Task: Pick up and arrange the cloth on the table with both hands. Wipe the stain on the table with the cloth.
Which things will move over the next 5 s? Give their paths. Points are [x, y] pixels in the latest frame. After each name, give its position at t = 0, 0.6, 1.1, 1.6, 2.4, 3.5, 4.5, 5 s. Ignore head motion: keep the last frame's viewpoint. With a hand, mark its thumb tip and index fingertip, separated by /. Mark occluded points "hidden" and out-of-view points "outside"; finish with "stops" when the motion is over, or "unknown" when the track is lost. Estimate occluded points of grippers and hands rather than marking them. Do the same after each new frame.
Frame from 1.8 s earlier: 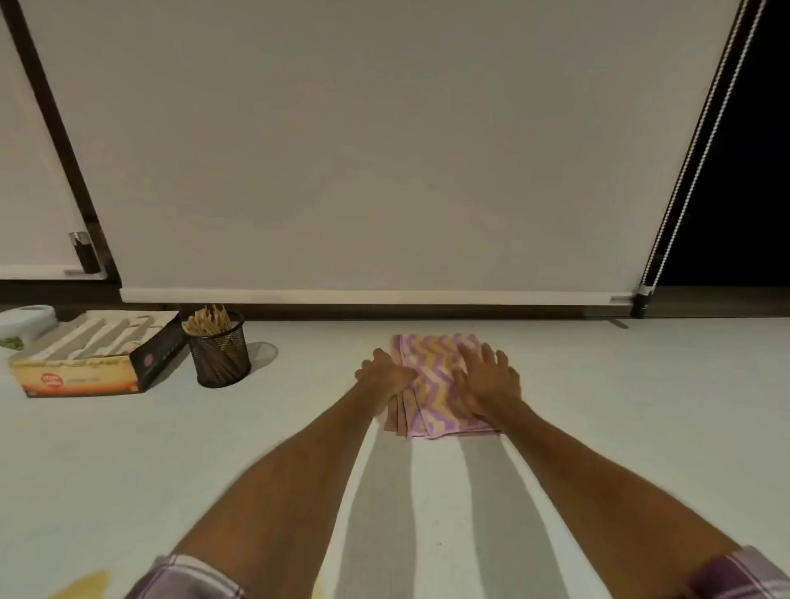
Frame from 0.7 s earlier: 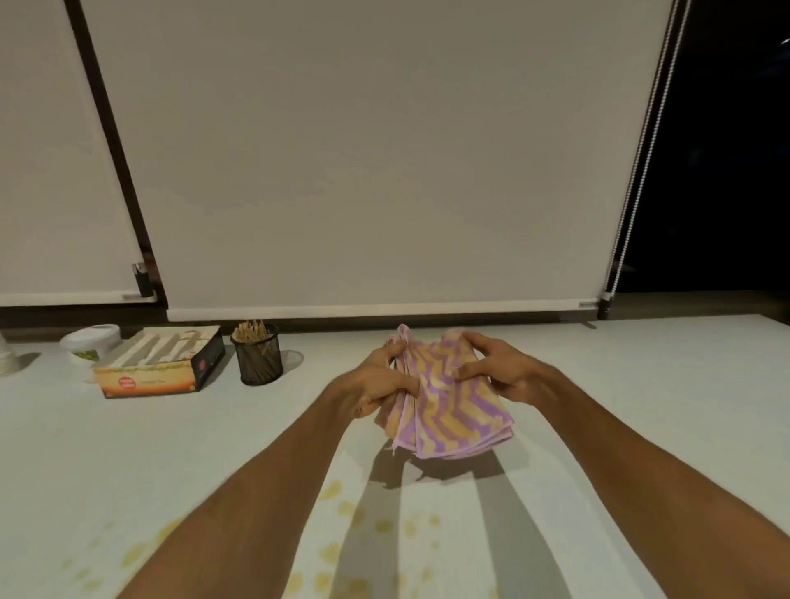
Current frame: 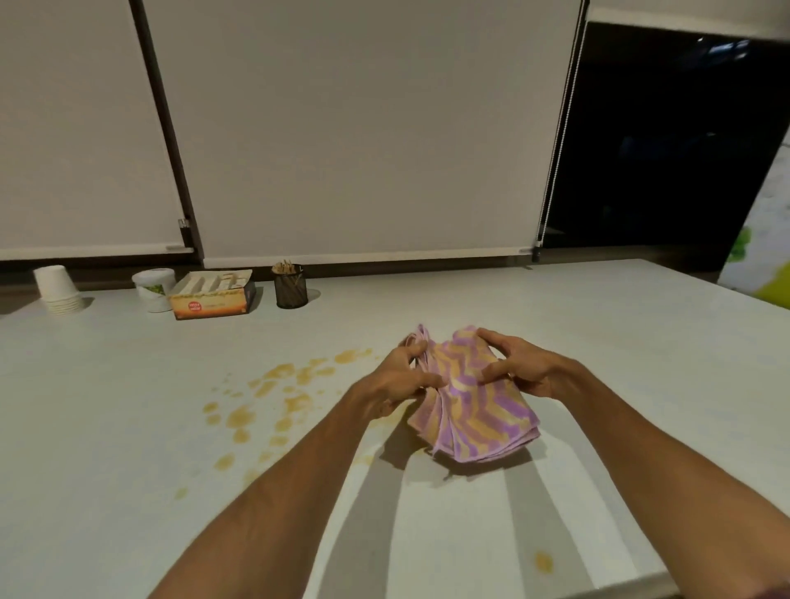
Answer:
purple and yellow zigzag cloth: [470, 398] [478, 429] [474, 423] [465, 425] [457, 380] [369, 343] [250, 394] [206, 471]
left hand: [448, 382]/[427, 342] [450, 369]/[424, 358] [410, 368]/[412, 355] [237, 411]/[228, 398] [152, 453]/[149, 425] [158, 446]/[147, 418] [146, 442]/[140, 418] [111, 453]/[118, 427]
right hand: [472, 377]/[463, 336] [483, 375]/[496, 367] [509, 361]/[504, 347] [443, 381]/[450, 386] [417, 379]/[420, 362] [330, 343]/[335, 330] [195, 395]/[208, 374] [132, 477]/[154, 430]

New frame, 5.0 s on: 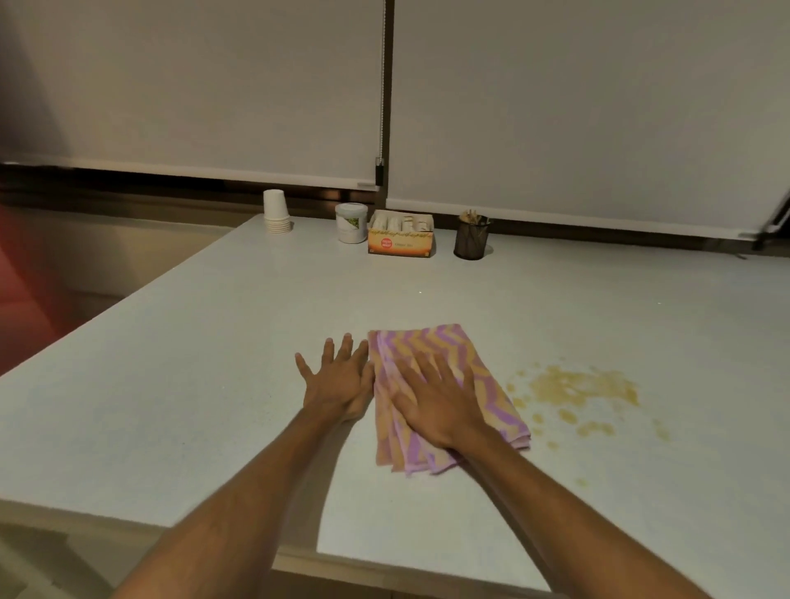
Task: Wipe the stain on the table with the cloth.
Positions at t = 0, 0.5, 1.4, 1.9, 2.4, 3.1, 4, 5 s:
purple and yellow zigzag cloth: [438, 395] [442, 419] [683, 532] [787, 513] [728, 427] [646, 364] [518, 338] [578, 391]
left hand: [370, 360]/[363, 339] [371, 367]/[367, 348] [414, 381]/[391, 371] [413, 379]/[391, 363] [410, 377]/[388, 351] [411, 374]/[388, 346] [413, 374]/[387, 346] [399, 374]/[388, 349]
right hand: [394, 385]/[400, 349] [387, 408]/[404, 367] [640, 517]/[623, 460] [715, 470]/[715, 433] [683, 396]/[681, 373] [606, 339]/[599, 326] [485, 323]/[485, 306] [536, 362]/[546, 344]

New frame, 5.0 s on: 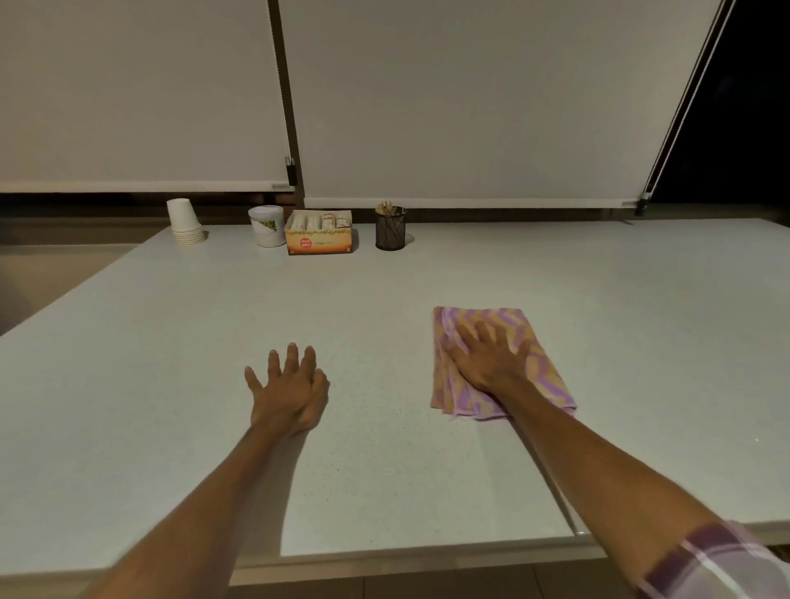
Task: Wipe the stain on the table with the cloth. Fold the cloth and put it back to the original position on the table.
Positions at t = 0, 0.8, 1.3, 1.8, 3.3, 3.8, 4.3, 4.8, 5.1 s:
purple and yellow zigzag cloth: [491, 361] [534, 420] [532, 356] [496, 302] [488, 350] [493, 353] [494, 352] [516, 310] [535, 271]
left hand: [318, 371]/[307, 347] [317, 371]/[310, 350] [319, 353]/[314, 330] [317, 354]/[314, 331] [451, 330]/[424, 329] [477, 346]/[452, 304] [480, 347]/[476, 312] [491, 300]/[477, 261] [520, 258]/[505, 231]
right hand: [448, 340]/[459, 322] [490, 399]/[497, 364] [494, 335]/[500, 316] [461, 287]/[472, 273] [506, 329]/[508, 311] [517, 340]/[504, 310] [525, 355]/[506, 308] [548, 304]/[527, 268] [563, 264]/[542, 237]

